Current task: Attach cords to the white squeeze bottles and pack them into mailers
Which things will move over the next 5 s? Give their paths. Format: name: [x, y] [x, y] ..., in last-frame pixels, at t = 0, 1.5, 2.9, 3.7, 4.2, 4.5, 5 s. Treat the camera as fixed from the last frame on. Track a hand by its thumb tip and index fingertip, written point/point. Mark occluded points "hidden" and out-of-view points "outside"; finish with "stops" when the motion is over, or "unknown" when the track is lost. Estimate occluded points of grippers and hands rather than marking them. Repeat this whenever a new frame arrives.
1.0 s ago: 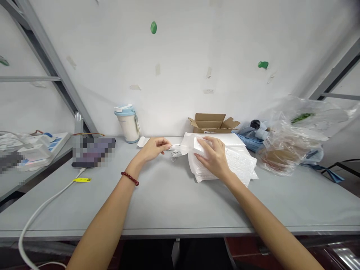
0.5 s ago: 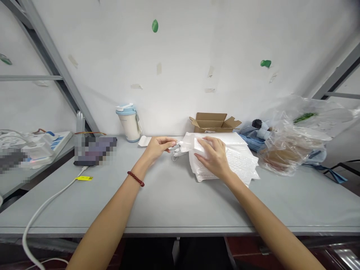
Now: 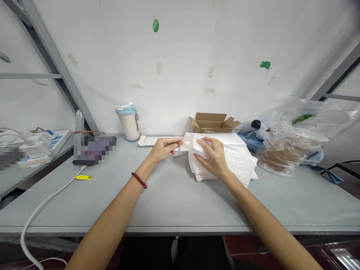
white bubble mailer: [219, 158] [220, 158] [219, 159] [220, 160] [215, 161] [207, 152] [214, 150]
coiled white cord: [177, 153] [177, 152] [174, 144] hidden hidden hidden hidden
left hand: [180, 145]/[183, 140] [174, 158]/[172, 160] [173, 136]/[172, 135] [186, 147]/[188, 146] [186, 154]/[184, 154] [183, 151]/[178, 152] [183, 142]/[178, 140]
right hand: [196, 153]/[197, 142] [197, 152]/[197, 141] [195, 153]/[197, 142] [194, 155]/[194, 146] [190, 160]/[189, 149] [194, 159]/[184, 153] [203, 153]/[193, 145]

